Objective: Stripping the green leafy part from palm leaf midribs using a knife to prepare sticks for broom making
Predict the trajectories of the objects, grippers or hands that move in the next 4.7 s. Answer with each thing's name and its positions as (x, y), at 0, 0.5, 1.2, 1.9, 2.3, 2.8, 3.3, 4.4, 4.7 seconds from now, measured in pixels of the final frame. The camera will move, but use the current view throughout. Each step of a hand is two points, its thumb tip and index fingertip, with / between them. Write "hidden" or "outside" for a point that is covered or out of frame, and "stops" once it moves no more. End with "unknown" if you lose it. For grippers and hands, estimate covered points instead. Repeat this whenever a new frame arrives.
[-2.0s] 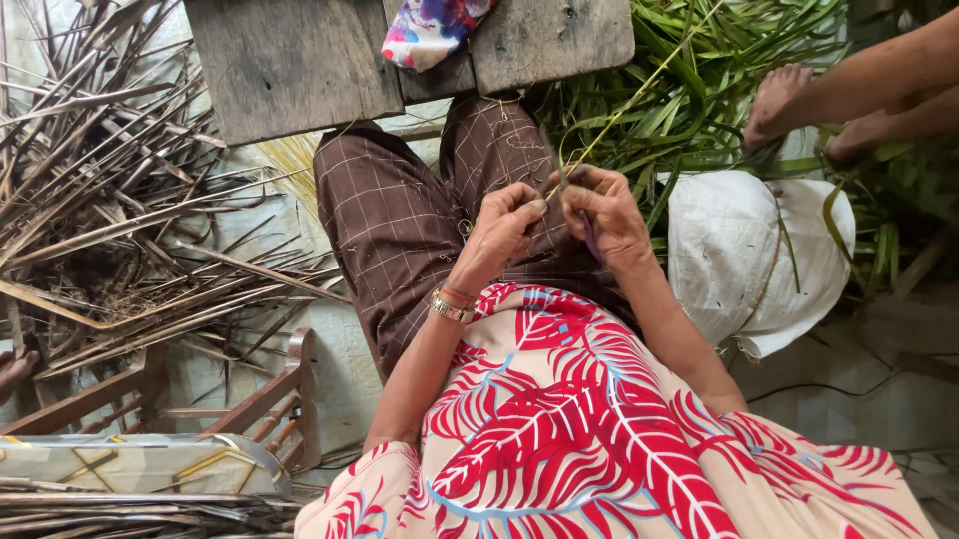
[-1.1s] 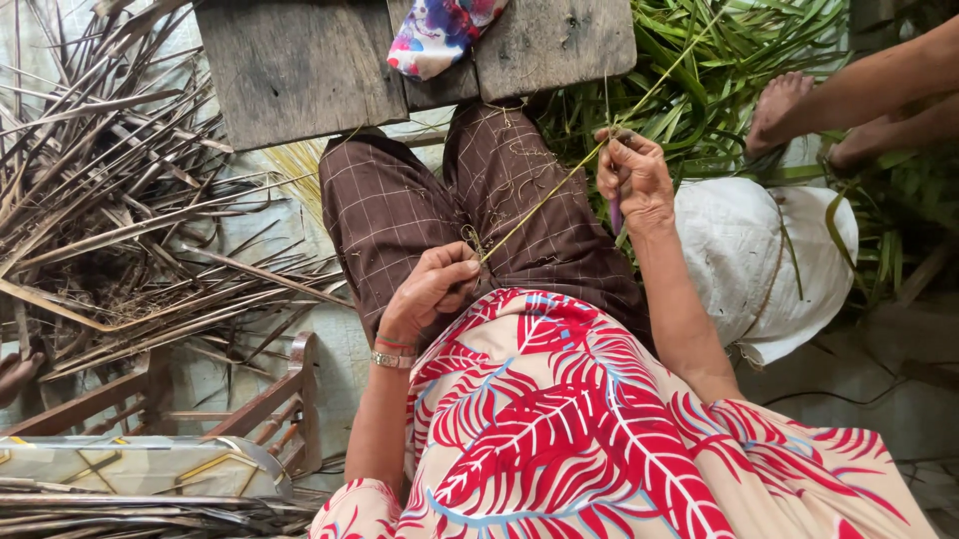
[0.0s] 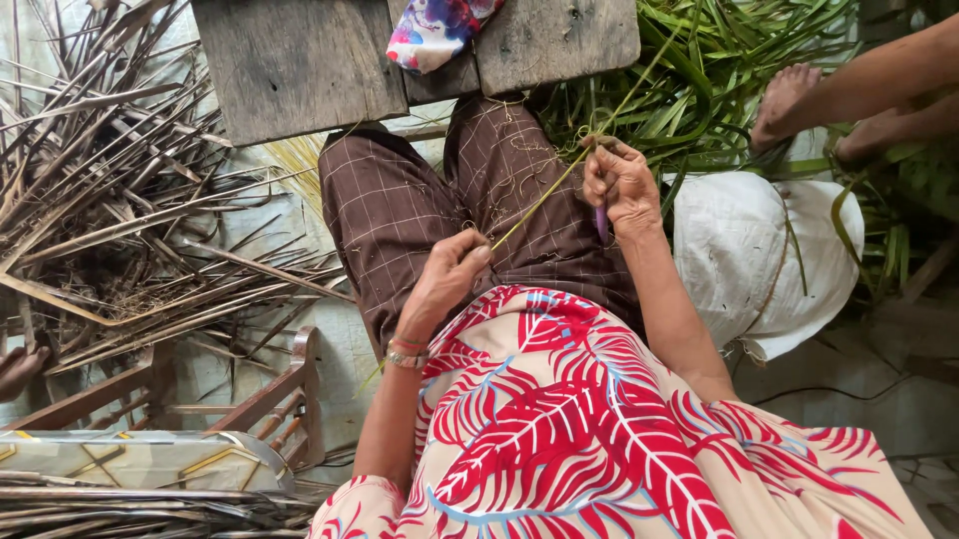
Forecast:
purple-handled knife: (598, 177) (602, 172) (554, 217) (538, 221) (580, 197) (586, 194) (609, 178) (592, 188) (600, 181)
thin yellow-green palm midrib: (557, 183) (513, 212) (542, 182) (596, 125) (590, 139) (579, 148) (576, 160) (526, 216) (494, 252)
left hand: (486, 250)/(494, 257) (424, 276)/(429, 284) (464, 252)/(470, 259) (516, 209)/(527, 215) (516, 229)/(522, 234) (483, 260)/(488, 266) (438, 284)/(440, 291) (530, 216)/(533, 218) (493, 255)/(495, 257)
right hand: (599, 146)/(594, 138) (605, 139)/(600, 134) (551, 219)/(548, 192) (535, 221)/(537, 200) (569, 185)/(569, 170) (578, 167)/(573, 154) (608, 142)/(605, 132) (588, 169)/(582, 154) (601, 160)/(589, 146)

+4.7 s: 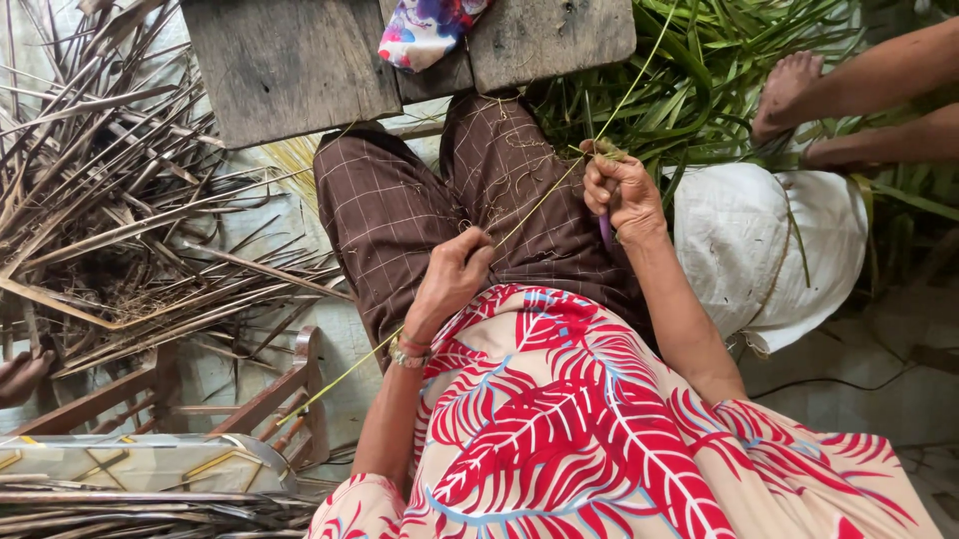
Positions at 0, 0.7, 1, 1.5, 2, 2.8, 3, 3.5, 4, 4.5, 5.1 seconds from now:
purple-handled knife: (598, 177) (623, 168) (637, 160) (676, 155) (572, 209) (559, 209) (567, 203) (573, 204) (590, 183) (578, 198) (573, 188)
thin yellow-green palm midrib: (491, 250) (440, 275) (419, 279) (385, 291) (490, 240) (573, 161) (561, 153) (479, 162) (415, 277) (445, 281) (418, 313)
left hand: (490, 253)/(492, 256) (424, 288)/(428, 294) (400, 293)/(404, 300) (392, 289)/(396, 294) (511, 227)/(513, 230) (508, 223)/(511, 223) (506, 211)/(507, 210) (443, 156)/(440, 154) (560, 233)/(557, 210) (538, 198)/(539, 200) (507, 245)/(507, 246)
right hand: (598, 156)/(586, 142) (627, 138)/(614, 127) (642, 128)/(631, 119) (678, 124)/(675, 118) (564, 207)/(565, 187) (552, 205)/(552, 189) (562, 197)/(562, 179) (566, 198)/(565, 183) (583, 168)/(577, 159) (564, 190)/(562, 178) (560, 179)/(564, 177)

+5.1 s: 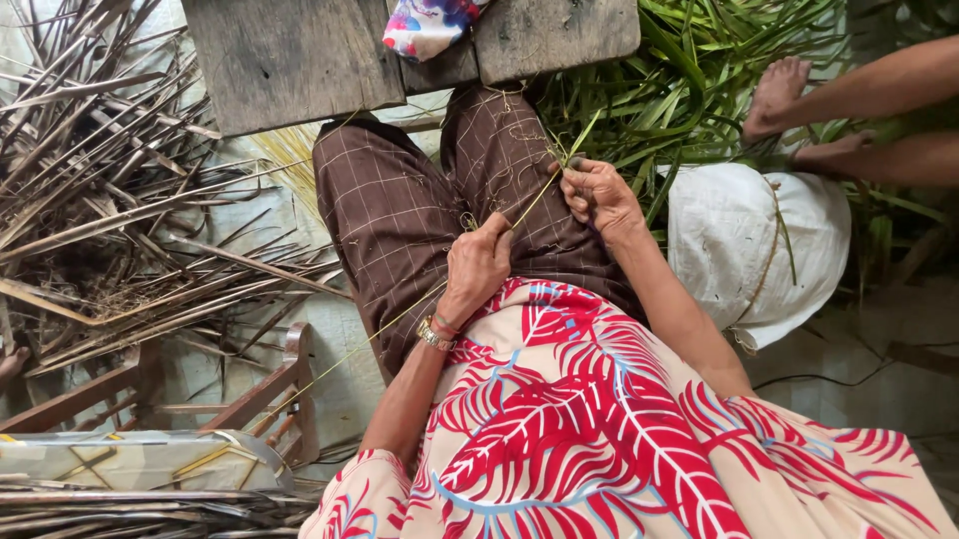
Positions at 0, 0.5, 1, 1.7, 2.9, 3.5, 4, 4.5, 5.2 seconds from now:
purple-handled knife: (575, 180) (580, 174) (613, 169) (588, 198) (584, 192) (579, 190) (585, 185) (586, 162) (574, 186)
thin yellow-green palm midrib: (417, 302) (397, 342) (393, 347) (443, 289) (404, 362) (406, 375) (481, 280) (502, 277) (558, 193)
left hand: (509, 235)/(508, 236) (477, 276)/(479, 277) (464, 282)/(463, 282) (530, 213)/(528, 214) (482, 299)/(482, 299) (483, 302)/(484, 304) (514, 256)/(517, 255) (512, 280)/(515, 281) (562, 195)/(570, 196)
right hand: (563, 170)/(567, 169) (569, 161)/(573, 161) (611, 148)/(610, 149) (572, 175)/(576, 171) (565, 172)/(567, 172) (562, 177)/(568, 175) (569, 174)/(573, 171) (595, 186)/(579, 166) (575, 189)/(571, 177)

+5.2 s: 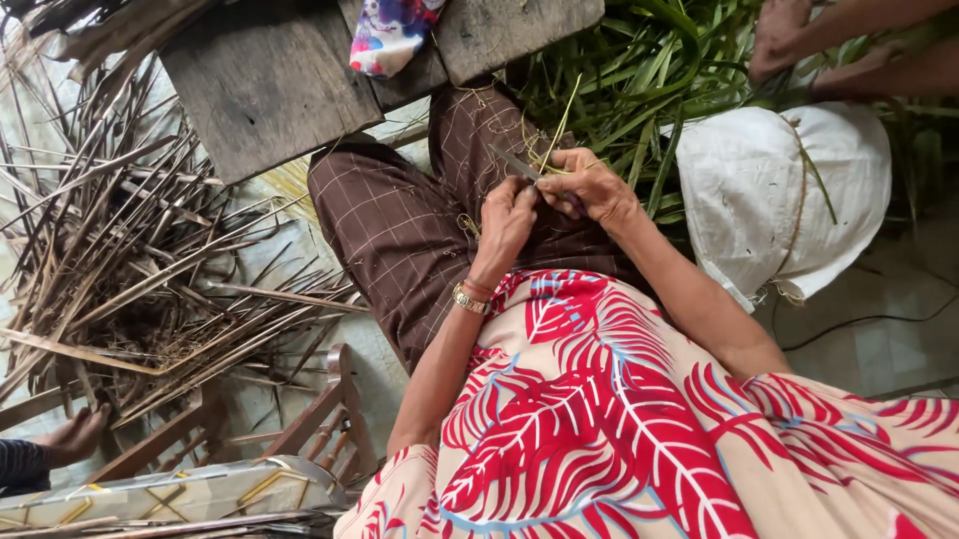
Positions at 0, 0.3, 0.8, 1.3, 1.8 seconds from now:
purple-handled knife: (539, 180) (557, 170) (562, 154) (545, 123) (585, 149)
thin yellow-green palm midrib: (527, 189) (522, 214) (491, 276) (302, 242) (271, 334)
left hand: (530, 191)/(538, 190) (521, 215)/(532, 219) (490, 276)/(499, 281) (288, 249)/(292, 247) (209, 355)/(227, 334)
right hand: (540, 183)/(536, 171) (548, 169)/(544, 161) (554, 148)/(555, 147) (544, 122)/(544, 125) (593, 154)/(588, 152)

